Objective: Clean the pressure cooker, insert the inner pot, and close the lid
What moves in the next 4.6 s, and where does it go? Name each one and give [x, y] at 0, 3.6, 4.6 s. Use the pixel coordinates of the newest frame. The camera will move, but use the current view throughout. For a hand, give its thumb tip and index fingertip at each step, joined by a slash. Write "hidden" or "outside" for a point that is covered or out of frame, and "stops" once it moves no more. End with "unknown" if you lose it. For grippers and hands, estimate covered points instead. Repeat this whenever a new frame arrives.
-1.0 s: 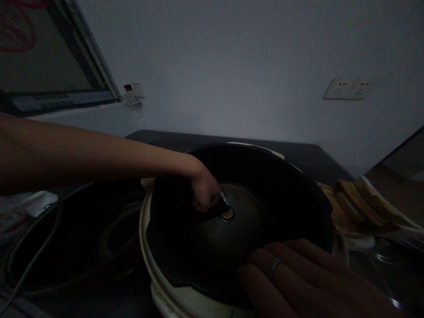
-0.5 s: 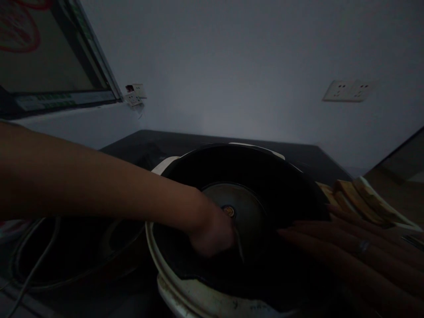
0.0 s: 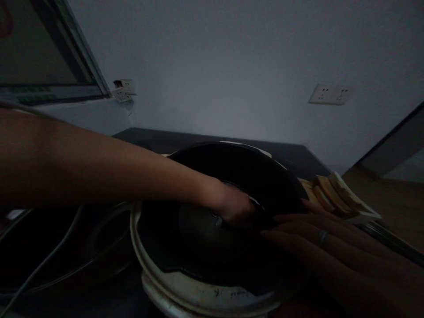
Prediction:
black and white cleaning cloth: [256, 213] [216, 191] [256, 216]
left hand: [245, 226]/[240, 227] [225, 191]/[219, 195] [239, 229]/[246, 240]
right hand: [289, 288]/[264, 238] [284, 287]/[255, 230] [285, 289]/[256, 229]

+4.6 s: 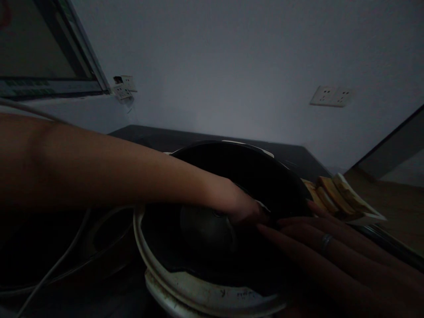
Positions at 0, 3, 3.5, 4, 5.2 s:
black and white cleaning cloth: [258, 216] [266, 154] [250, 142] [254, 148] [239, 136]
left hand: [242, 229]/[248, 240] [260, 155]/[272, 158] [245, 142]/[252, 145] [254, 148]/[260, 150] [237, 137]/[239, 139]

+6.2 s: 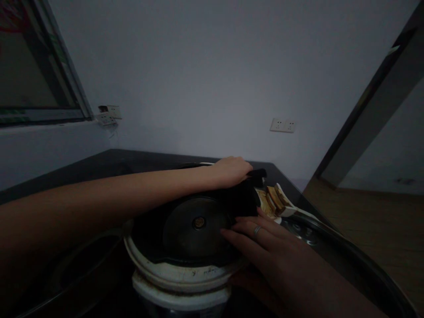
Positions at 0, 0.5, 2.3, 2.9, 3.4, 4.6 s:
black and white cleaning cloth: [254, 177] [266, 188] [239, 205] [199, 257] [131, 282] [120, 207]
left hand: [250, 178]/[248, 179] [257, 189]/[255, 191] [279, 243]/[282, 222] outside/[254, 307] [114, 304]/[142, 279] [128, 220]/[141, 193]
right hand: [229, 267]/[221, 236] [292, 220]/[291, 189] [299, 224]/[283, 193] unknown

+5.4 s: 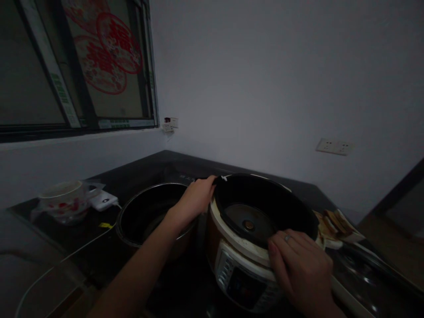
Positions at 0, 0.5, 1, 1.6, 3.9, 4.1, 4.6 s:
black and white cleaning cloth: [216, 181] [209, 184] [214, 180] [219, 175] [263, 173] [256, 170] [262, 172]
left hand: [215, 185]/[219, 182] [210, 191]/[219, 186] [215, 183]/[222, 177] [222, 179]/[225, 180] [263, 177]/[266, 180] [255, 170]/[259, 174] [259, 174]/[263, 177]

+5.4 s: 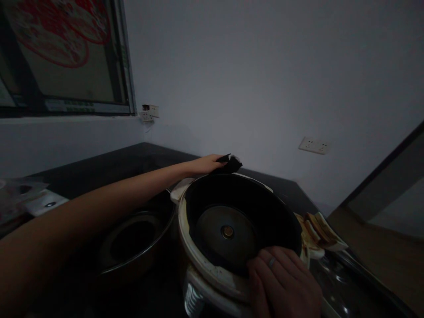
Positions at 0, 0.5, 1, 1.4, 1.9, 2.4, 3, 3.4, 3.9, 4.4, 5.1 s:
black and white cleaning cloth: [229, 163] [212, 165] [193, 152] [195, 181] [175, 237] [179, 273] [176, 256] [198, 301] [235, 315] outside [278, 295]
left hand: [228, 165]/[232, 167] [211, 169]/[215, 172] [187, 161]/[191, 162] [187, 188]/[193, 186] [180, 252]/[178, 215] [183, 285]/[180, 241] [183, 271]/[175, 232] outside/[204, 282] outside outside outside
right hand: [256, 265]/[248, 277] [252, 265]/[249, 281] [251, 264]/[250, 282] [251, 265]/[252, 282] [250, 264]/[248, 275] [247, 267]/[236, 253] [247, 268]/[237, 260] [294, 293]/[267, 270] [303, 277]/[273, 255] [337, 286]/[295, 253] outside/[319, 290]

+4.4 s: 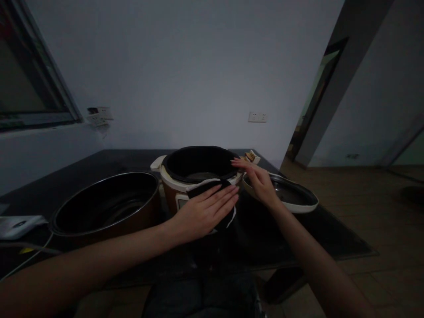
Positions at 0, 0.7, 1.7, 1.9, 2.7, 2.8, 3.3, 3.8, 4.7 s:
black and white cleaning cloth: [217, 200] [230, 190] [236, 202] [232, 215] [224, 229] [222, 229] [225, 207] [183, 207] [188, 231]
left hand: [222, 212]/[238, 198] [232, 207]/[244, 194] [232, 219]/[240, 208] [227, 232]/[236, 222] [214, 239]/[229, 233] [216, 235]/[231, 230] [221, 215]/[236, 204] [179, 213]/[194, 202] [183, 231]/[202, 235]
right hand: [247, 167]/[232, 166] [261, 191]/[250, 182] [263, 196]/[252, 191] [263, 196]/[251, 193] [261, 197]/[248, 196] [260, 197]/[248, 196] [256, 197]/[245, 197] [251, 199]/[246, 189] [241, 203]/[243, 186]

